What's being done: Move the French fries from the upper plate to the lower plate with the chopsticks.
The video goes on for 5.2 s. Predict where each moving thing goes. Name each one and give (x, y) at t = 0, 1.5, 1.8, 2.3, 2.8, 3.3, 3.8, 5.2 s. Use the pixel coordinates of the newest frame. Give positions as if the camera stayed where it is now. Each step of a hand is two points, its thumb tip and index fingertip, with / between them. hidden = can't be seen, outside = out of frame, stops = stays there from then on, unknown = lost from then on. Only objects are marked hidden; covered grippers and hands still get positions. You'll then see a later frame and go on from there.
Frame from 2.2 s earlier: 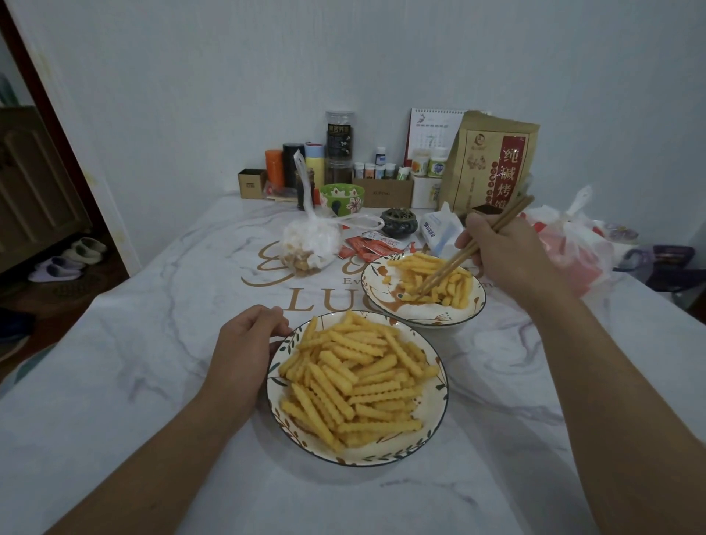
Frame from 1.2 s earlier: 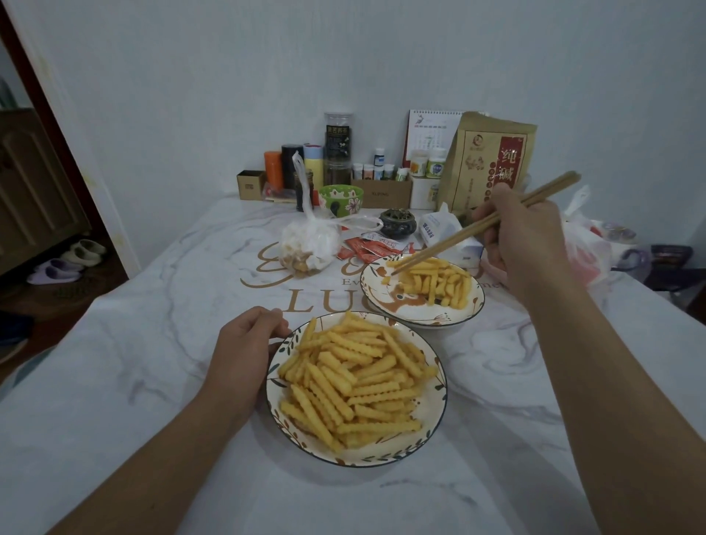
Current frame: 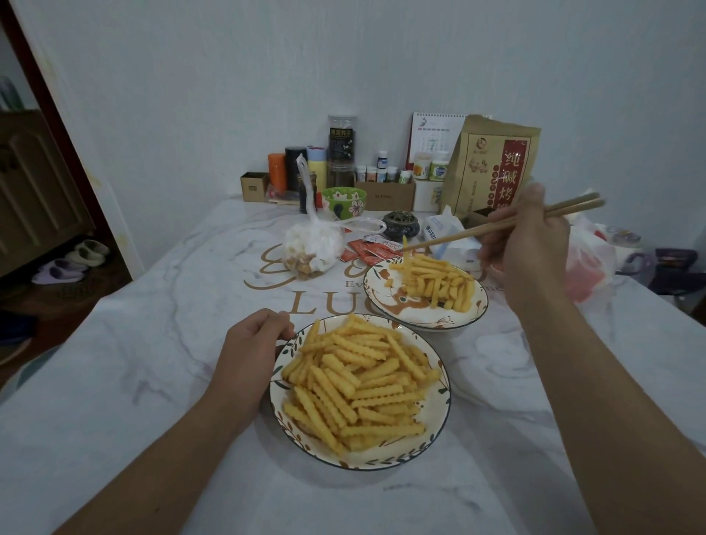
pair of wooden chopsticks: (501, 224) (482, 242) (484, 245) (481, 228) (475, 216) (481, 239) (480, 235) (459, 251)
left hand: (285, 316)/(287, 340) (286, 316)/(290, 338) (286, 317)/(292, 338) (286, 316)/(290, 339) (287, 318)/(290, 338) (286, 316)/(291, 340) (288, 315)/(291, 339) (264, 300)/(290, 329)
right hand: (538, 186)/(489, 222) (489, 202)/(474, 238) (494, 208)/(481, 246) (502, 180)/(469, 226) (484, 177)/(462, 213) (485, 199)/(474, 234) (492, 206)/(471, 232) (461, 211)/(454, 253)

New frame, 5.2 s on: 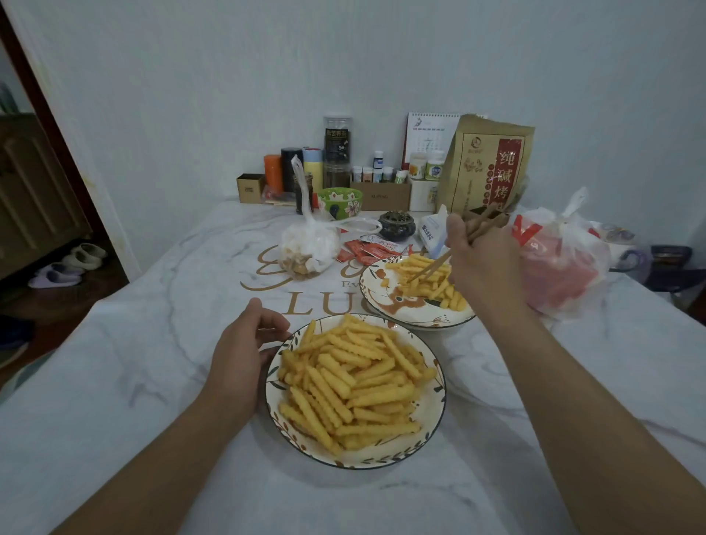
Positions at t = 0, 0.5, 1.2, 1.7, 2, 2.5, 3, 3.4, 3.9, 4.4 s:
pair of wooden chopsticks: (453, 250) (472, 231) (499, 225) (482, 247) (485, 236) (472, 246) (506, 218) (474, 298) (487, 300) (519, 301)
crinkle-cut French fry: hidden hidden hidden hidden hidden hidden hidden (409, 296) (408, 303) (413, 348)
right hand: (454, 210)/(449, 252) (492, 190)/(468, 222) (506, 190)/(486, 218) (492, 201)/(483, 229) (505, 196)/(481, 226) (464, 199)/(463, 242) (516, 185)/(490, 211) (491, 272)/(471, 290) (497, 275)/(478, 292) (556, 248)/(518, 296)

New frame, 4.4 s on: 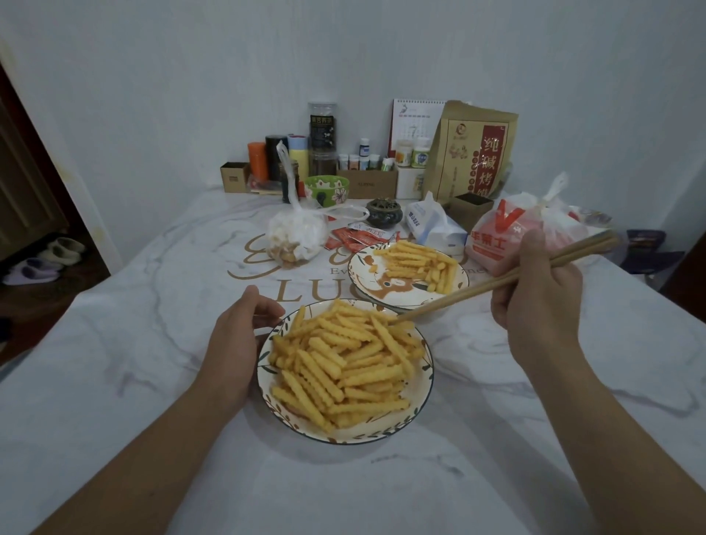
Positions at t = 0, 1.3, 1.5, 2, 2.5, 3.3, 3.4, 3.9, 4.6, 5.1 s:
pair of wooden chopsticks: (502, 280) (480, 282) (478, 280) (503, 281) (518, 274) (494, 281) (484, 285) (489, 290) (506, 276) (472, 276)
crinkle-cut French fry: hidden (395, 288) (400, 282) (399, 333) hidden hidden hidden hidden hidden hidden
crinkle-cut French fry: hidden hidden hidden hidden hidden (420, 294) (418, 294) (369, 359) stops
right hand: (536, 228)/(501, 275) (492, 261)/(475, 274) (487, 260)/(468, 277) (531, 233)/(508, 272) (535, 246)/(504, 282) (504, 251)/(478, 275) (494, 251)/(469, 280) (510, 244)/(501, 279) (522, 246)/(493, 284) (474, 245)/(461, 287)

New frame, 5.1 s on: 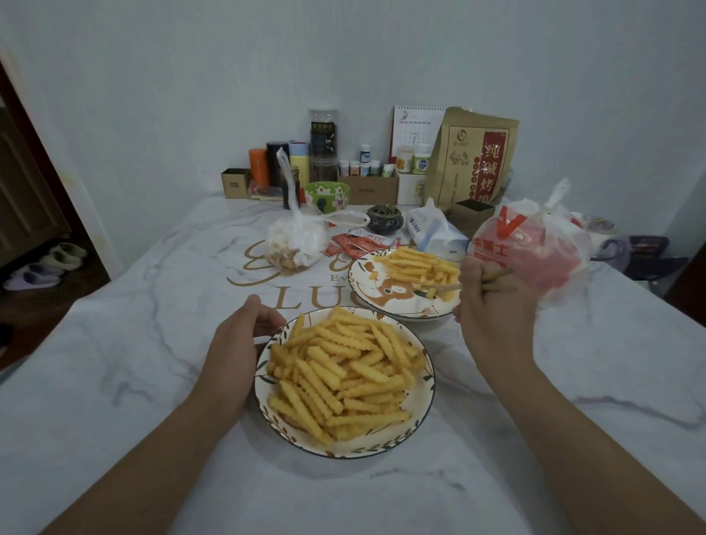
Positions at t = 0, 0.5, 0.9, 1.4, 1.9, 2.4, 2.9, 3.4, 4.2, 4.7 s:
pair of wooden chopsticks: (474, 285) (504, 274) (489, 299) (511, 284) (481, 288) (494, 290) (495, 301) (516, 285) (538, 275) (457, 317)
crinkle-cut French fry: (426, 287) (373, 272) (375, 359) (374, 359) (374, 359) (374, 359) (374, 359) hidden hidden hidden
long crinkle-cut French fry: hidden hidden hidden hidden hidden (433, 301) (395, 357) (394, 369) stops
right hand: (476, 253)/(463, 296) (527, 253)/(516, 267) (507, 263)/(500, 289) (525, 250)/(505, 292) (491, 255)/(471, 283) (508, 257)/(478, 283) (522, 249)/(506, 285) (537, 256)/(510, 293) (581, 237)/(531, 267) (489, 253)/(469, 301)

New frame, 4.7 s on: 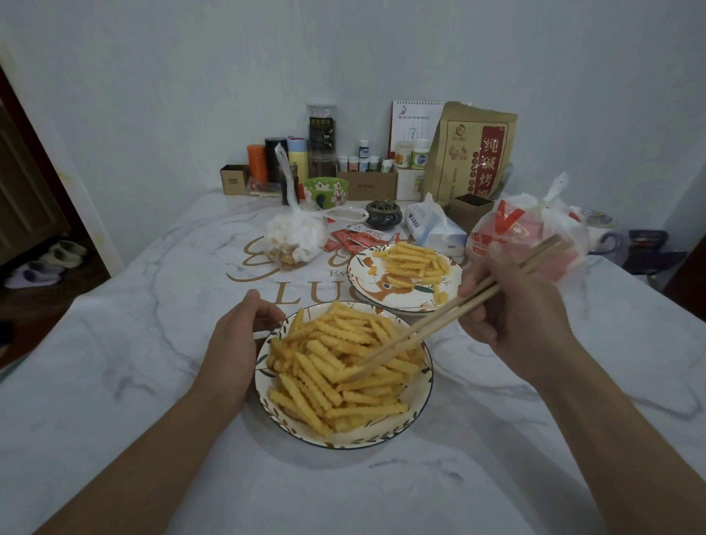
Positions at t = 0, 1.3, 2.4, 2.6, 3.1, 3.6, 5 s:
pair of wooden chopsticks: (455, 310) (504, 275) (518, 275) (505, 279) (521, 271) (443, 333) (477, 297)
short French fry piece: (440, 298) (440, 298) (440, 298) (436, 296) (417, 280) (335, 430) (347, 423)
right hand: (486, 247)/(466, 294) (547, 235)/(515, 262) (541, 241)/(511, 271) (515, 245)/(499, 286) (550, 235)/(512, 263) (462, 264)/(453, 314) (514, 243)/(500, 274)

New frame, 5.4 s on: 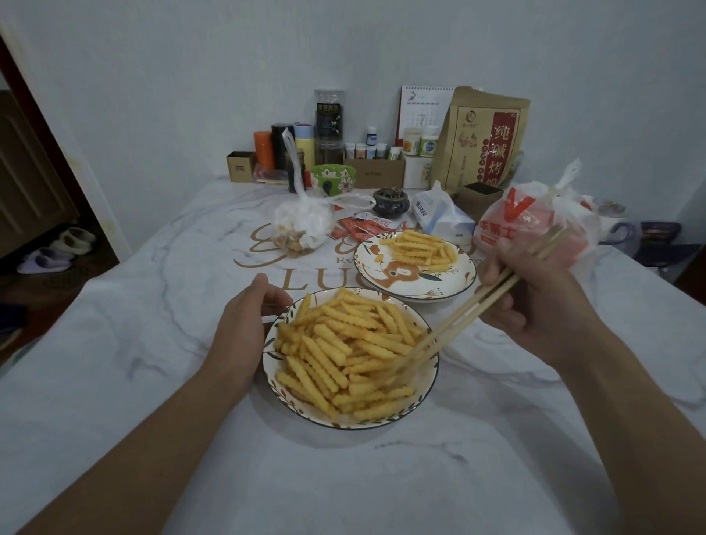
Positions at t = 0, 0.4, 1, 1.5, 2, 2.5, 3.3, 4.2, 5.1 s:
pair of wooden chopsticks: (472, 309) (526, 261) (522, 262) (511, 268) (454, 317) (521, 260) (422, 235) (378, 229) (450, 225)
crinkle-cut French fry: hidden hidden (423, 277) (423, 280) (354, 403) (360, 414) stops
left hand: (258, 275)/(292, 309) (259, 275)/(291, 308) (259, 275)/(292, 308) (258, 275)/(291, 308) (258, 276)/(293, 310) (260, 275)/(292, 307) (258, 273)/(292, 305) (243, 272)/(273, 298) (256, 275)/(285, 303)
right hand: (498, 245)/(489, 283) (549, 232)/(518, 259) (546, 233)/(513, 262) (533, 231)/(498, 260) (487, 236)/(471, 286) (538, 232)/(512, 257) (436, 198)/(415, 233) (397, 172)/(384, 215) (464, 184)/(446, 221)

